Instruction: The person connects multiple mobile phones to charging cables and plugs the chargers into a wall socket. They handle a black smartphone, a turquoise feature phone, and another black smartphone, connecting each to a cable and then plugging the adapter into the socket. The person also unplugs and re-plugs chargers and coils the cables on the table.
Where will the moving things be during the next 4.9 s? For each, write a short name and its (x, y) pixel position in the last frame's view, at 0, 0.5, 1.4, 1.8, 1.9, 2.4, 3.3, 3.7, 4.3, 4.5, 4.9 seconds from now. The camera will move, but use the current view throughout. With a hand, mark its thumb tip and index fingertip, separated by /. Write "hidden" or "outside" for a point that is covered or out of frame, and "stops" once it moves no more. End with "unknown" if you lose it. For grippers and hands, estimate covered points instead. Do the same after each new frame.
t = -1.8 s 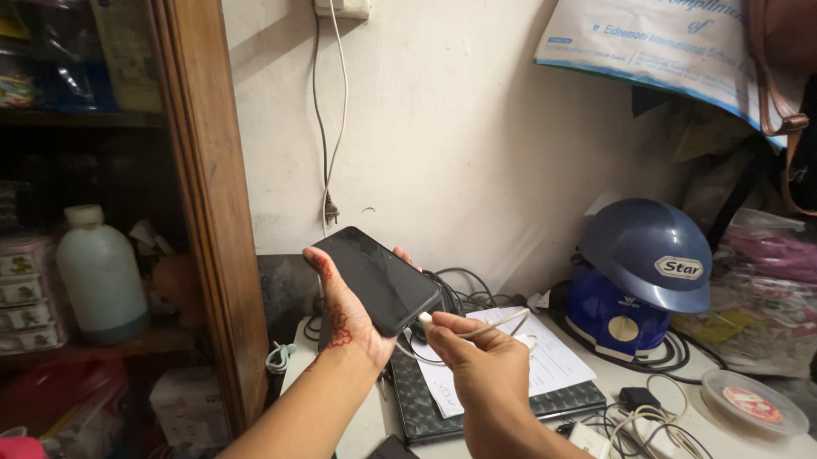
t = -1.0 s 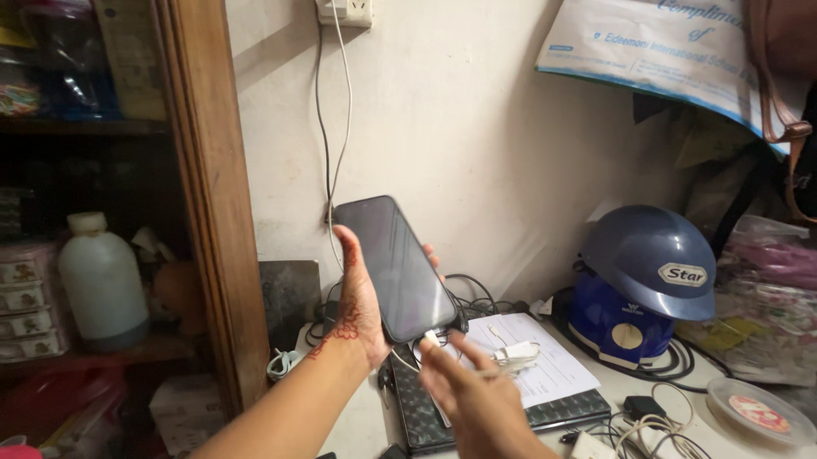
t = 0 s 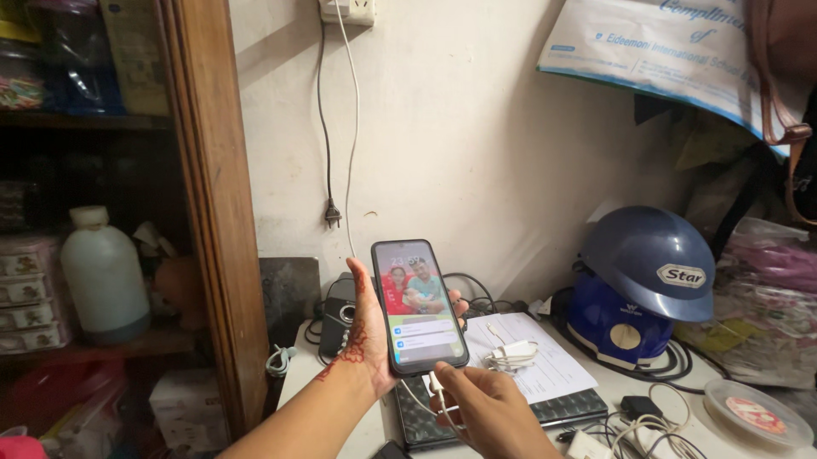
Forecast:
black smartphone in a case: (419, 306) (417, 306) (414, 309) (413, 310) (413, 311) (411, 312) (396, 321) (391, 328) (398, 339) (355, 302) (355, 357)
white charger with long cable: (437, 393) (433, 390) (431, 391) (431, 391) (431, 390) (429, 392) (427, 393) (434, 398) (433, 407) (417, 404) (425, 371)
left hand: (338, 256)/(430, 269) (337, 258)/(431, 271) (335, 260)/(431, 276) (335, 261)/(426, 274) (334, 260)/(426, 273) (334, 262)/(427, 277) (364, 292)/(422, 288) (360, 301)/(424, 297) (355, 305)/(426, 307) (314, 282)/(383, 272) (298, 324)/(350, 319)
right hand: (439, 364)/(433, 391) (439, 363)/(430, 390) (436, 374)/(427, 399) (436, 374)/(430, 402) (437, 374)/(430, 402) (431, 375)/(425, 400) (420, 377)/(411, 404) (422, 382)/(413, 410) (420, 403)/(409, 431) outside outside

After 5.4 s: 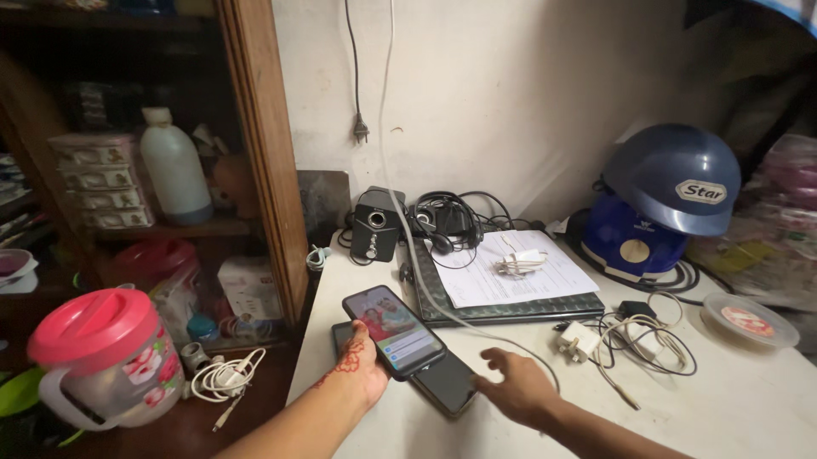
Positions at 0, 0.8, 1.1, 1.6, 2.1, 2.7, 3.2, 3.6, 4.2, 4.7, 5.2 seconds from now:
black smartphone in a case: (393, 330) (359, 290) (368, 292) stops
white charger with long cable: (416, 274) (416, 274) (416, 274) (416, 274) (416, 274) outside outside outside outside (379, 77) (439, 96)
left hand: (357, 318)/(384, 315) (355, 290)/(357, 308) (357, 300)/(350, 318) (380, 172)/(379, 183) outside outside outside outside outside (407, 54)/(391, 75) (444, 42)/(453, 85)
right hand: (478, 379)/(487, 357) (424, 343)/(435, 335) (418, 289)/(421, 289) (384, 124)/(393, 120) outside outside outside outside outside (448, 93)/(415, 123) (464, 159)/(446, 192)

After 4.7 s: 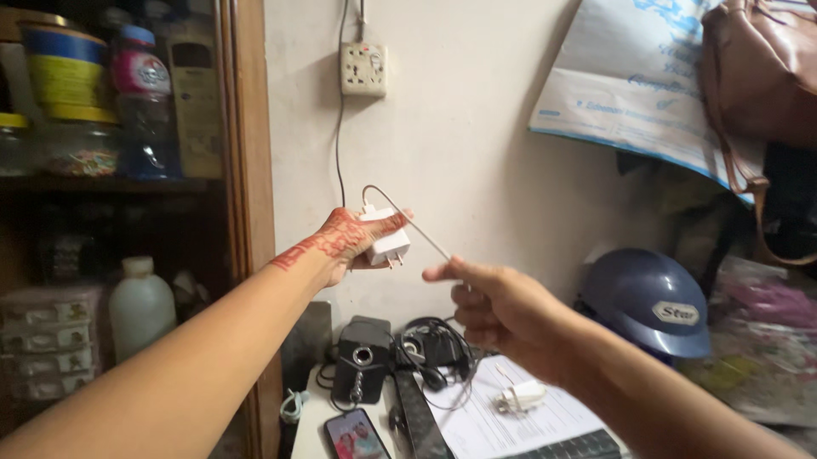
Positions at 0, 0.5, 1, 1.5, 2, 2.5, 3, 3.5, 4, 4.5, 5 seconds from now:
white charger with long cable: (386, 236) (441, 252) (452, 285) (467, 267) (473, 313) (462, 288) (481, 356) (461, 347) (471, 316) (467, 399) (455, 329)
left hand: (408, 214)/(391, 226) (445, 213)/(450, 240) (481, 290)/(442, 292) (450, 244)/(460, 257) (480, 281)/(470, 312) (455, 262)/(451, 286) (489, 321)/(482, 349) (469, 326)/(461, 345) (455, 291)/(465, 315) (488, 371)/(472, 381) (447, 303)/(447, 322)
right hand: (455, 257)/(425, 281) (471, 311)/(454, 340) (491, 263)/(488, 280) (486, 308)/(472, 336) (510, 299)/(517, 309) (492, 308)/(472, 320) (488, 372)/(484, 373) (509, 329)/(496, 346) (487, 357)/(474, 388) (522, 352)/(530, 361) (482, 347)/(473, 360)

